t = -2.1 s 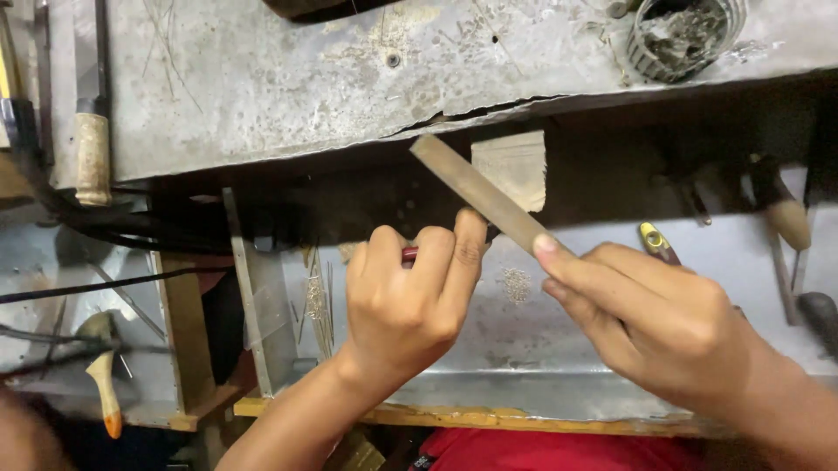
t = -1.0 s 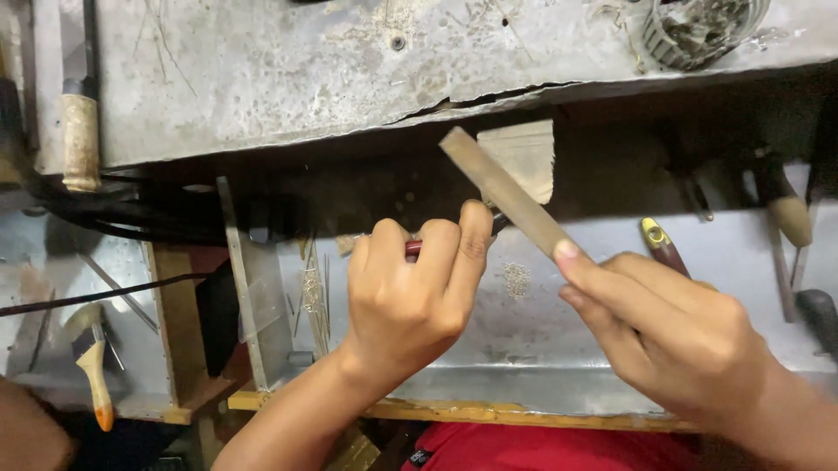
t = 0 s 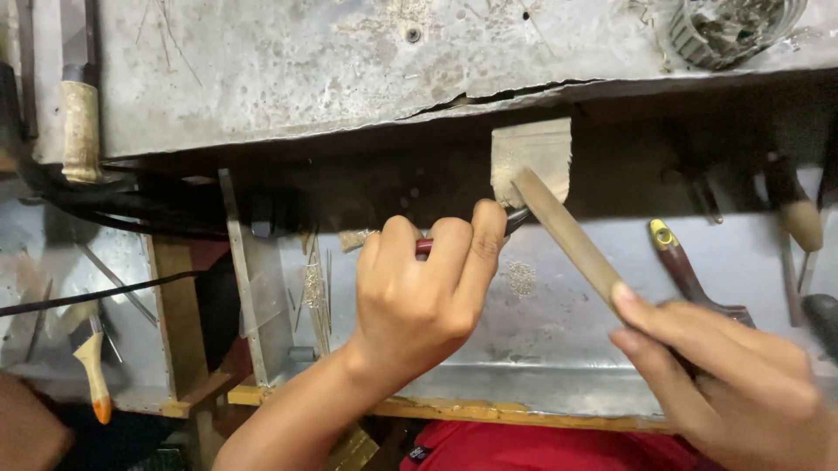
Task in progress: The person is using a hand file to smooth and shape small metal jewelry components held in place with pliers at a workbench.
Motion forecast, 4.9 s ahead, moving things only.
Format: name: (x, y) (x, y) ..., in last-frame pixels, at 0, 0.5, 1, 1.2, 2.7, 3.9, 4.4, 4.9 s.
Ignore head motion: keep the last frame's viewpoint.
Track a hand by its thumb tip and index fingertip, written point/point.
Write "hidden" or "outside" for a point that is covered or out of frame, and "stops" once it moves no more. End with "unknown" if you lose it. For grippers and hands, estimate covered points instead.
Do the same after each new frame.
flat metal hand file: (585, 256) (592, 267) (608, 278) (536, 225) (720, 224) (704, 231) (668, 249) (600, 275)
red-handled pliers: (426, 246) (422, 246) (421, 247) (422, 248) (513, 347) (510, 352) (490, 231) (416, 244)
tiny metal jewelry piece: hidden hidden (532, 207) hidden (589, 299) (588, 308) (522, 210) (527, 202)
left hand: (473, 209)/(478, 216) (463, 213)/(474, 216) (452, 216)/(473, 215) (472, 226)/(477, 209) (550, 341)/(561, 296) (539, 344)/(557, 298) (494, 245)/(475, 210) (461, 202)/(455, 237)
right hand: (622, 326)/(623, 296) (628, 340)/(633, 307) (649, 352)/(653, 303) (585, 316)/(577, 261) (588, 303)/(584, 287) (592, 303)/(580, 297) (674, 342)/(698, 240) (640, 353)/(629, 295)

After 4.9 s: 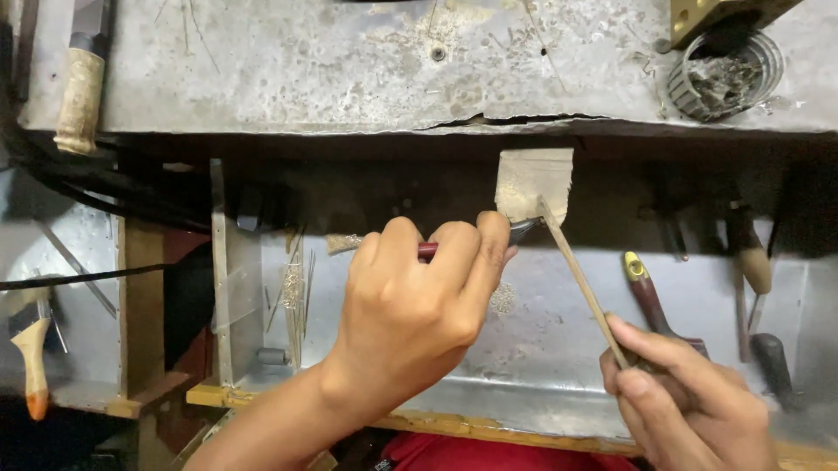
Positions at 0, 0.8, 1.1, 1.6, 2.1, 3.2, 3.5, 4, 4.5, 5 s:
flat metal hand file: (589, 298) (572, 239) (596, 304) (771, 278) (663, 268) (632, 282) (592, 311) (592, 313) (562, 243) (558, 231)
red-handled pliers: (429, 250) (430, 251) (432, 246) (509, 235) (495, 353) (500, 245) (427, 260) (429, 257) stops
tiny metal jewelry piece: (541, 220) (542, 220) (543, 221) (543, 221) (582, 323) (534, 227) (542, 226) stops
left hand: (479, 214)/(468, 248) (476, 219)/(466, 255) (468, 219)/(471, 243) (510, 239)/(481, 228) (528, 366)/(550, 318) (498, 264)/(489, 223) (486, 243)/(491, 220) (477, 231)/(484, 225) (456, 239)/(480, 235) (450, 237)/(480, 232)
right hand: (623, 374)/(614, 319) (605, 326)/(610, 275) (625, 390)/(622, 328) (656, 316)/(646, 302) (585, 323)/(566, 315) (640, 359)/(629, 263) (636, 384)/(607, 326) (634, 390)/(617, 331) (603, 323)/(598, 267) (590, 309)/(585, 266)

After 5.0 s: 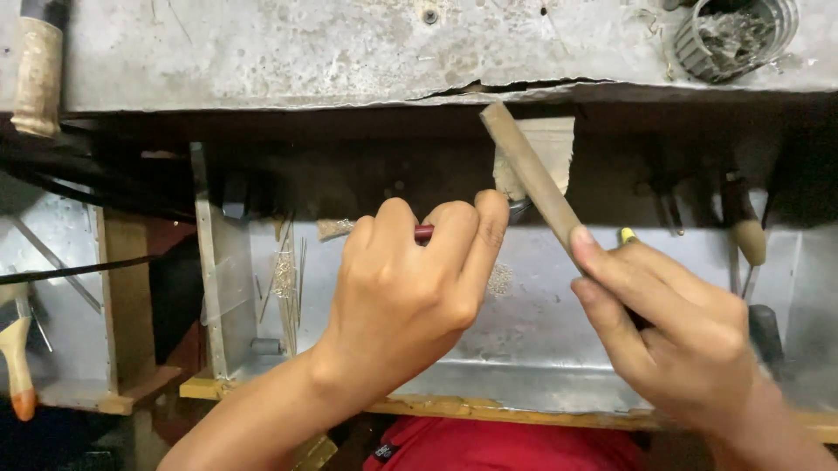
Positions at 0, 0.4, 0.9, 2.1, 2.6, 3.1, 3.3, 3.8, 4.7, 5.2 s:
flat metal hand file: (551, 204) (592, 277) (601, 294) (587, 267) (694, 223) (754, 232) (738, 230) (605, 287) (553, 215) (566, 236)
red-handled pliers: (424, 233) (424, 229) (425, 231) (428, 233) (505, 303) (503, 339) (503, 338) (498, 210) (417, 225) (421, 218)
tiny metal jewelry piece: (536, 195) (536, 197) (543, 195) (541, 198) (567, 274) (582, 302) (578, 301) (529, 196) hidden hidden
left hand: (440, 212)/(471, 206) (438, 203)/(464, 211) (452, 201)/(472, 204) (450, 205)/(472, 211) (516, 317)/(519, 282) (535, 333)/(550, 301) (530, 330)/(543, 303) (492, 225)/(479, 196) (471, 200)/(476, 200) (456, 187)/(474, 197)
right hand: (585, 284)/(579, 239) (621, 351)/(615, 299) (636, 368)/(619, 310) (616, 344)/(621, 287) (580, 295)/(572, 255) (578, 307)/(591, 300) (576, 309)/(590, 297) (616, 372)/(623, 300) (601, 296)/(592, 233) (612, 321)/(606, 265)

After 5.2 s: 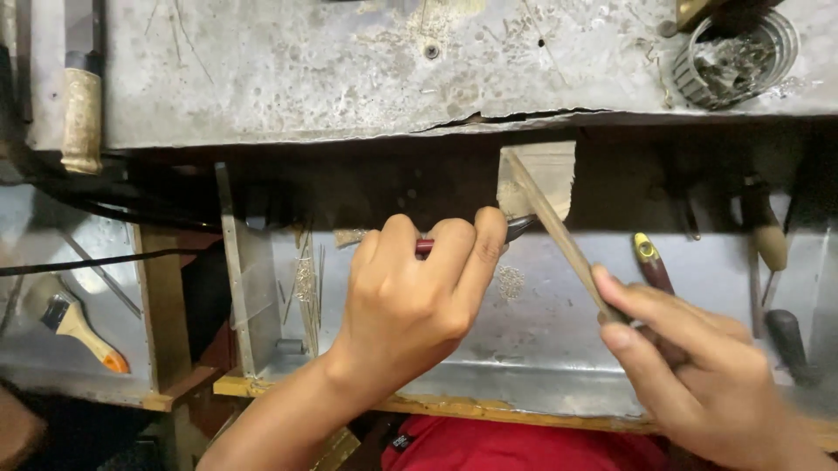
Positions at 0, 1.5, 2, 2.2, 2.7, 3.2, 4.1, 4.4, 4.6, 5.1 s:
flat metal hand file: (571, 251) (612, 299) (614, 293) (579, 270) (589, 290) (594, 300) (625, 265) (572, 261) (622, 254) (601, 268)
left hand: (457, 218)/(476, 224) (466, 216)/(477, 228) (467, 221)/(481, 227) (472, 224)/(481, 233) (471, 229)/(481, 233) (471, 228)/(482, 229) (474, 243)/(484, 226) (481, 239)/(484, 228) stops
right hand: (616, 335)/(610, 280) (650, 368)/(648, 322) (650, 369)/(650, 318) (602, 344)/(603, 301) (611, 351)/(613, 318) (619, 362)/(627, 324) (654, 346)/(659, 298) (602, 332)/(598, 296) (659, 342)/(658, 290) (633, 342)/(638, 296)

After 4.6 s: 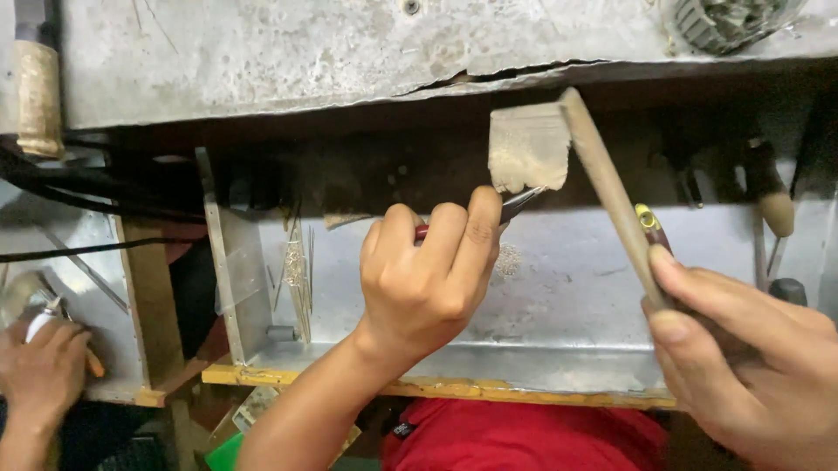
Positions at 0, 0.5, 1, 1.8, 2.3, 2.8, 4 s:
flat metal hand file: (626, 222) (605, 238) (557, 241) (605, 276) (771, 172) (713, 198) (629, 234)
red-handled pliers: (423, 232) (422, 236) (425, 230) (423, 232) (505, 229) (511, 334) (503, 218)
tiny metal jewelry piece: (542, 188) (541, 192) hidden hidden (545, 204) (602, 303) (539, 195)
left hand: (479, 213)/(483, 199) (480, 211)/(481, 198) (499, 207)/(484, 198) (480, 196)/(479, 201) (504, 241)/(502, 216) (558, 340)/(574, 305) (503, 234)/(489, 194)
right hand: (667, 312)/(665, 258) (640, 313)/(645, 265) (615, 323)/(607, 266) (642, 346)/(631, 295) (619, 249)/(615, 234) (616, 290)/(590, 290) (644, 316)/(646, 220)

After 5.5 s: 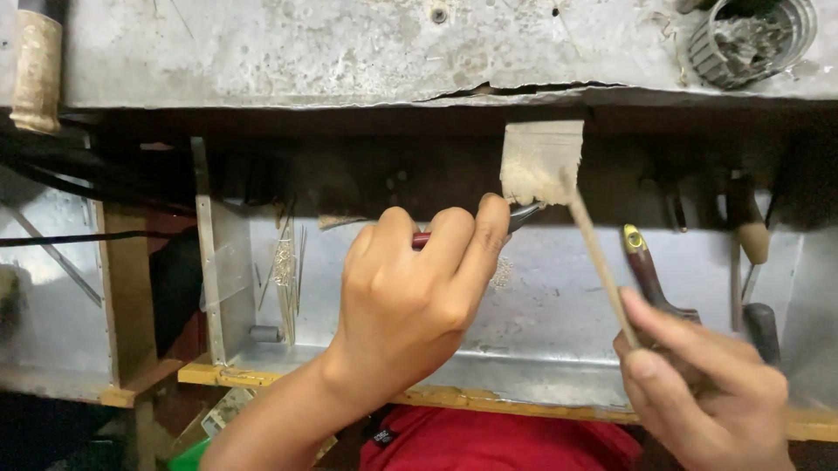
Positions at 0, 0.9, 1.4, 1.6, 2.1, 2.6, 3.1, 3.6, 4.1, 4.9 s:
flat metal hand file: (609, 283) (621, 193) (738, 247) (749, 241) (724, 227) (593, 288) (601, 228) (556, 211) (552, 209) (627, 290)
red-handled pliers: (422, 239) (508, 218) (504, 339) (509, 341) (535, 302) (419, 242) (433, 242) stops
tiny metal jewelry piece: (543, 204) (545, 201) (600, 315) (600, 313) (586, 284) (539, 203) (553, 200) hidden hidden (552, 203)
left hand: (447, 213)/(481, 212) (497, 226)/(491, 202) (554, 346)/(566, 305) (553, 341)/(564, 299) (543, 313)/(544, 279) (499, 229)/(494, 197) (469, 213)/(492, 202) (471, 214)/(489, 208) (467, 213)/(486, 208) (460, 209)/(487, 208)
right hand: (632, 358)/(632, 290) (618, 280)/(651, 172) (599, 316)/(577, 304) (596, 308)/(582, 303) (600, 290)/(579, 245) (639, 369)/(608, 308) (623, 301)/(620, 244) (598, 292)/(589, 240) (592, 294)/(586, 244) (662, 376)/(652, 308)

